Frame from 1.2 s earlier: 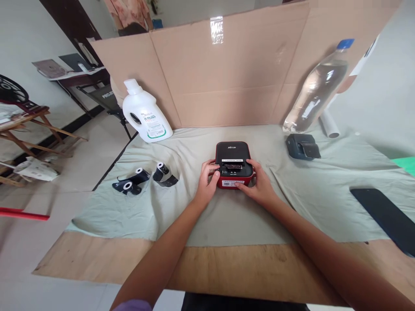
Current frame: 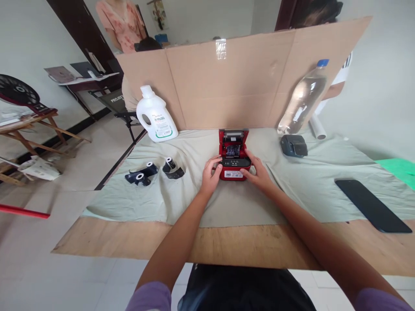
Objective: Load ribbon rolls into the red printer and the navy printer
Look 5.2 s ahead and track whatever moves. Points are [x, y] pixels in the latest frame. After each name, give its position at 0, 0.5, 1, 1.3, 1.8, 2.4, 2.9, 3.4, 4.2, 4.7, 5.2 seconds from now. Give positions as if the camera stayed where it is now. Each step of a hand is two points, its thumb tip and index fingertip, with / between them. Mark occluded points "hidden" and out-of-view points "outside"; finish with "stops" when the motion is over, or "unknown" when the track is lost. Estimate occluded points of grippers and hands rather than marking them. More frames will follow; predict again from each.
red printer with black lid: [234, 161] [233, 160] [231, 161] [230, 162] [230, 148] [226, 151] [232, 153] [235, 159] stops
black ribbon roll with thick white core: [172, 168] [172, 168] [172, 168] [172, 168] [172, 168] [171, 170] [184, 152] [230, 146] [236, 156] [235, 156] [238, 160]
thin black ribbon roll with crinkled tail: [233, 151] [233, 151] [235, 157] [224, 150] hidden hidden hidden [183, 152] stops
left hand: [221, 164]/[222, 160] [220, 164]/[223, 160] [221, 164]/[223, 160] [221, 164]/[223, 160] [224, 170]/[222, 173] [218, 164]/[222, 159] [220, 166]/[221, 164] [224, 139]/[222, 138] [237, 162]/[235, 144] [237, 161]/[240, 153] [239, 161]/[238, 156]
right hand: [242, 168]/[245, 150] [237, 143]/[235, 150] [234, 160]/[234, 158] [218, 144]/[219, 144] unknown

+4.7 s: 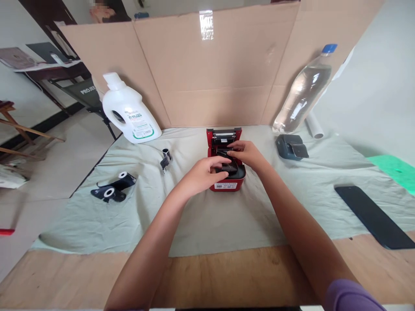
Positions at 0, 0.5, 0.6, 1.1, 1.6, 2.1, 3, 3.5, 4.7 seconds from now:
black ribbon roll with thick white core: [226, 163] [230, 168] [230, 169] [229, 170] [231, 171] [230, 174] hidden hidden hidden
left hand: [228, 173]/[232, 162] [230, 174]/[230, 165] [230, 175]/[229, 166] [232, 176]/[229, 168] [231, 178]/[231, 174] [231, 184]/[235, 178] [228, 180]/[231, 173] [211, 159]/[209, 145] [212, 163]/[212, 148]
right hand: [228, 153]/[226, 148] [228, 159]/[225, 154] [228, 161]/[225, 156] [225, 157]/[224, 158] [242, 128]/[239, 129] [241, 130]/[240, 138] [240, 159]/[241, 142] [240, 159]/[241, 144] [240, 160]/[236, 146]

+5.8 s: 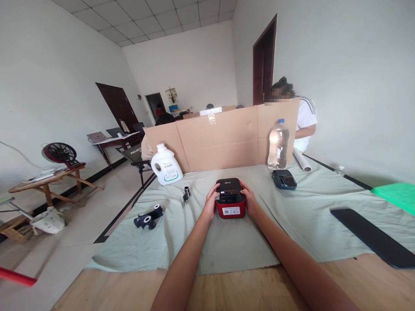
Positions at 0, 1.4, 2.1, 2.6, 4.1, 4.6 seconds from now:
left hand: [219, 194]/[219, 184] [219, 194]/[219, 185] [219, 194]/[219, 185] [218, 193]/[219, 185] [219, 197]/[223, 197] [219, 199]/[225, 199]

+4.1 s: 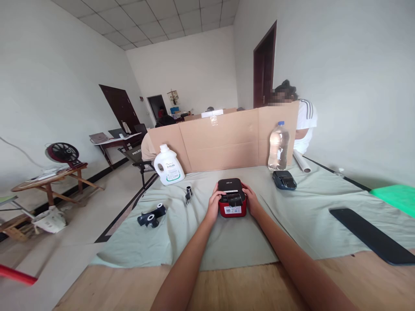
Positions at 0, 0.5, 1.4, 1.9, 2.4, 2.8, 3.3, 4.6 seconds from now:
red printer with black lid: [231, 198] [232, 197] [232, 197] [212, 174] [171, 179] [173, 187] stops
navy printer: [284, 181] [284, 181] [284, 181] [284, 181] [284, 181] [284, 181] [284, 181] [245, 194]
left hand: [221, 196]/[225, 196] [221, 197]/[227, 197] [226, 196]/[218, 186] [207, 174]/[205, 166] [162, 179]/[163, 170] [162, 187]/[166, 179] [179, 195]/[184, 183] [232, 238]/[237, 225]
right hand: [242, 189]/[239, 183] [242, 189]/[239, 182] [243, 191]/[239, 184] [212, 184]/[214, 165] unknown

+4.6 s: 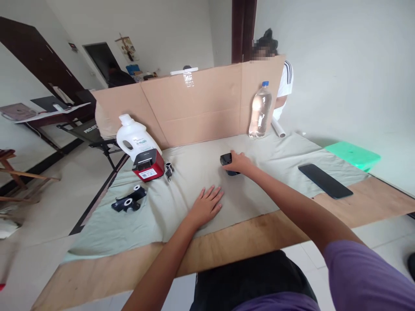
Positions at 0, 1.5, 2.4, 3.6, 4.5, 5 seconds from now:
navy printer: [230, 163] [222, 174] stops
left hand: [220, 205]/[224, 193] [211, 172]/[209, 171] [211, 170]/[208, 174] [211, 170]/[209, 169] [209, 175]/[210, 168] [208, 174]/[208, 165]
right hand: [224, 168]/[233, 155] [221, 189]/[222, 169] [221, 189]/[224, 168] [221, 189]/[223, 168] [223, 188]/[223, 168] [225, 184]/[224, 168]

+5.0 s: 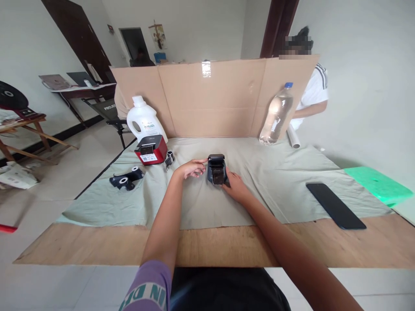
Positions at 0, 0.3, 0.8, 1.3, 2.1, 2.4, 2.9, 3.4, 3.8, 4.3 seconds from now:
navy printer: [217, 171] [216, 169] [218, 169] [218, 170] [216, 166] [217, 166] [215, 166] [214, 162] stops
thin black ribbon roll with crinkled tail: [169, 159] [169, 159] [169, 159] [169, 159] [169, 159] [169, 159] [169, 159] [188, 156] [218, 171] [207, 165]
black ribbon roll with long tail: [217, 172] [217, 172] [218, 169] [217, 168] [155, 161] [150, 174] stops
left hand: [205, 170]/[208, 160] [209, 167]/[208, 158] [216, 164]/[218, 161] [215, 166]/[218, 161] [166, 156]/[165, 152] [158, 167]/[155, 165] [170, 153]/[166, 148] [187, 149]/[185, 144] [217, 168]/[214, 161] [212, 171]/[200, 156]
right hand: [222, 184]/[223, 167] [222, 184]/[224, 167] [222, 184]/[223, 167] [222, 184]/[223, 167] [223, 183]/[224, 167] [223, 183]/[224, 168] [223, 183]/[224, 168] [220, 181]/[226, 163] [224, 162]/[222, 159] [215, 162]/[205, 154]

